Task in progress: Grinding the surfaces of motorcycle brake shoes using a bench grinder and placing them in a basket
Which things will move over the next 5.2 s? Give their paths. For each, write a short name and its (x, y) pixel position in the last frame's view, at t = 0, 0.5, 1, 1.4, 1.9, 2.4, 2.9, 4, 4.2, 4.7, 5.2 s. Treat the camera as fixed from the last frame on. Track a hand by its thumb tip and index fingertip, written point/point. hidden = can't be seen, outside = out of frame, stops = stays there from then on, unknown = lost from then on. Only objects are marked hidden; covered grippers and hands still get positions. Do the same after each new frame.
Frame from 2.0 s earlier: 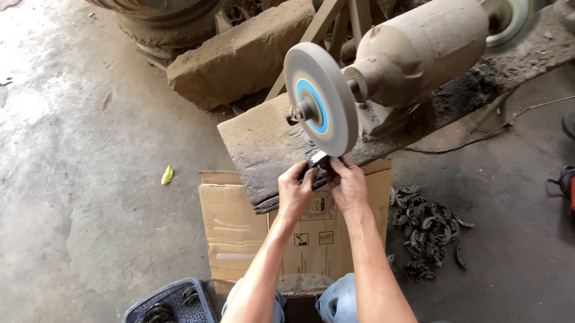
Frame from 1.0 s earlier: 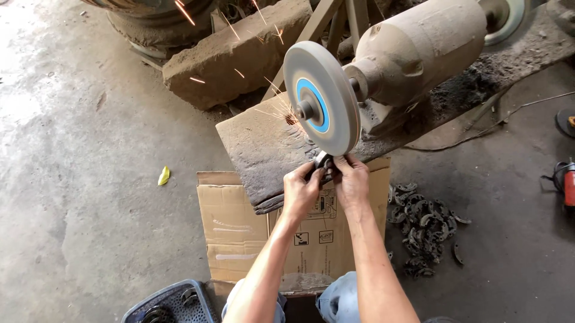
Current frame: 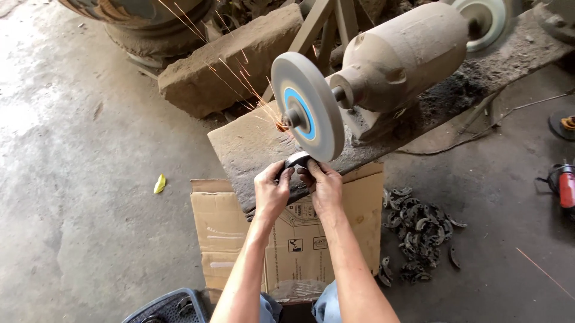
curved metal brake shoe: (297, 159) (289, 160) (297, 161) (293, 158) (289, 158) (296, 159) (297, 160) (318, 163) (307, 164) (298, 167) (316, 164)
left hand: (292, 167)/(291, 163) (279, 172)/(278, 165) (293, 171)/(294, 164) (286, 170)/(286, 163) (280, 172)/(280, 164) (289, 172)/(288, 163) (290, 169)/(289, 161) (310, 164)/(311, 163) (303, 169)/(305, 166) (292, 181)/(294, 178) (307, 168)/(307, 159)
right hand: (309, 159)/(309, 159) (299, 162)/(299, 159) (310, 160)/(310, 160) (303, 159)/(303, 158) (299, 161)/(300, 159) (306, 160)/(306, 159) (309, 160)/(310, 160) (327, 164)/(327, 164) (320, 161)/(321, 159) (304, 165)/(306, 162) (329, 164)/(330, 161)

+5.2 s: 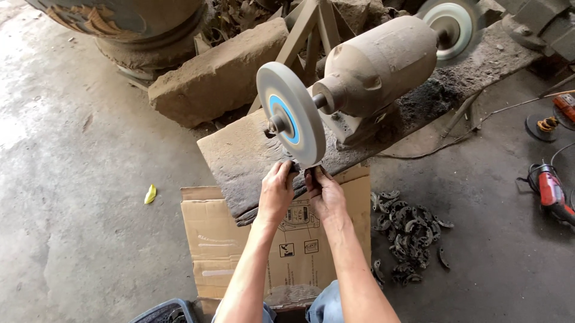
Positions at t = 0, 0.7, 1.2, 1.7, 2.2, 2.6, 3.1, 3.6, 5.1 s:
curved metal brake shoe: (304, 168) (287, 170) (271, 195) outside outside hidden hidden hidden hidden
left hand: (295, 171)/(295, 162) (275, 183)/(274, 173) (267, 219)/(268, 206) outside outside (197, 321)/outside unknown
right hand: (316, 168)/(317, 165) (297, 169)/(298, 167) (275, 188)/(275, 186) (272, 253)/(269, 251) (272, 248)/(270, 242) (267, 250)/(266, 244) (285, 245)/(283, 238) (390, 284)/(390, 282) (385, 254)/(384, 260)

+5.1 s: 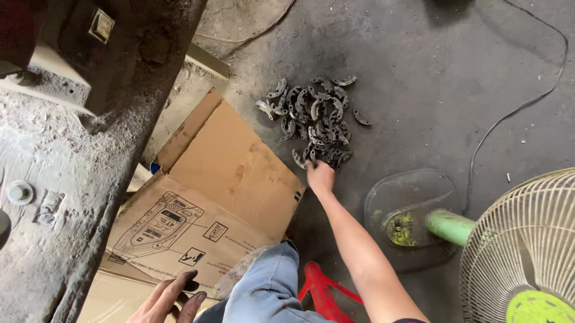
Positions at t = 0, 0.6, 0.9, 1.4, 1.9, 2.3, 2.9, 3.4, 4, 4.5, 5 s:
curved metal brake shoe: hidden (334, 157) (331, 168) (335, 176) (326, 178) (288, 188) (116, 216) (57, 213) (31, 225) (36, 225) (50, 218)
left hand: (202, 292)/(197, 271) (205, 292)/(200, 274) (207, 302)/(199, 279) (204, 303)/(198, 281) (207, 302)/(198, 278) (207, 293)/(195, 266) (120, 249)/(121, 246) (31, 238)/(40, 224) (10, 250)/(16, 235) (18, 241)/(27, 232) (25, 233)/(33, 218)
right hand: (308, 162)/(311, 166) (329, 155)/(331, 164) (335, 178)/(332, 174) (327, 175)/(331, 172) (326, 173)/(326, 178) (294, 195)/(292, 198) (132, 203)/(127, 194) (70, 197)/(77, 187) (52, 208)/(53, 195) (48, 200)/(49, 189) (50, 192)/(54, 175)

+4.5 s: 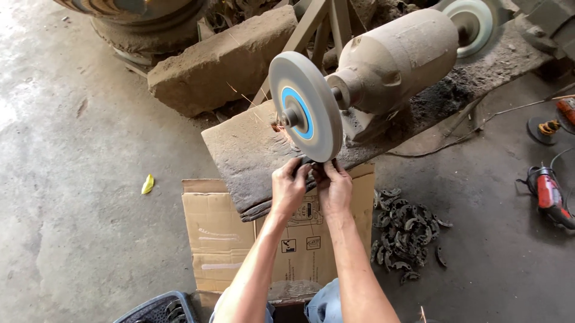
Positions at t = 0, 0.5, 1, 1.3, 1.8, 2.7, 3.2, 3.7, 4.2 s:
curved metal brake shoe: (312, 161) (318, 163) (312, 163) (300, 163) (302, 160) (306, 161) (303, 161) (308, 164) (301, 163)
left hand: (307, 162)/(310, 161) (313, 161)/(314, 158) (307, 165)/(309, 162) (297, 173)/(299, 167) (299, 166)/(300, 161) (299, 165)/(303, 158) (300, 168)/(301, 160) (306, 172)/(306, 164) (297, 172)/(298, 165)
right hand: (326, 157)/(326, 153) (332, 154)/(332, 149) (327, 156)/(325, 149) (311, 159)/(310, 155) (314, 159)/(315, 155) (320, 156)/(319, 152) (316, 158)/(316, 155) (321, 156)/(321, 155) (313, 158)/(313, 156)

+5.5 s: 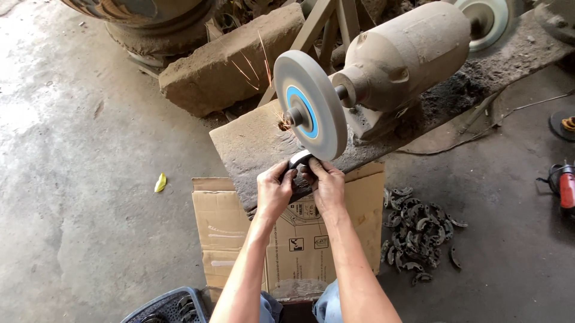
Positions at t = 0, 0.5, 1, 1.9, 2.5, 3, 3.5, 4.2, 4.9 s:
left hand: (294, 169)/(294, 162) (292, 168)/(289, 158) (281, 171)/(279, 160) (289, 169)/(289, 160) (292, 168)/(291, 160) (294, 173)/(293, 162) (289, 171)/(289, 161) (288, 172)/(287, 161) (284, 172)/(282, 161)

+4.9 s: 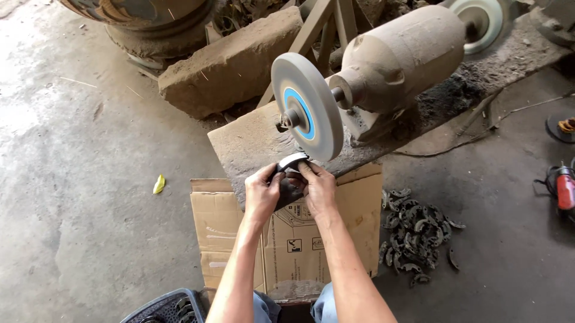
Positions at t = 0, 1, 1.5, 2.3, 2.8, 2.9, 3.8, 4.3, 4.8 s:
curved metal brake shoe: (291, 161) (295, 164) (303, 165) (309, 163) (315, 163) (308, 163) (310, 163) (296, 162) (295, 160)
left hand: (282, 173)/(280, 163) (287, 181)/(288, 171) (305, 180)/(306, 171) (305, 169)/(306, 167) (315, 165)/(313, 160) (307, 169)/(307, 164) (307, 172)/(310, 168) (287, 177)/(290, 170) (289, 171)/(290, 166)
right hand: (301, 162)/(300, 161) (302, 164)/(303, 163) (312, 162)/(312, 162) (324, 154)/(325, 153) (332, 151)/(333, 151) (322, 153)/(323, 153) (324, 155)/(323, 155) (303, 162)/(304, 159) (305, 159)/(305, 158)

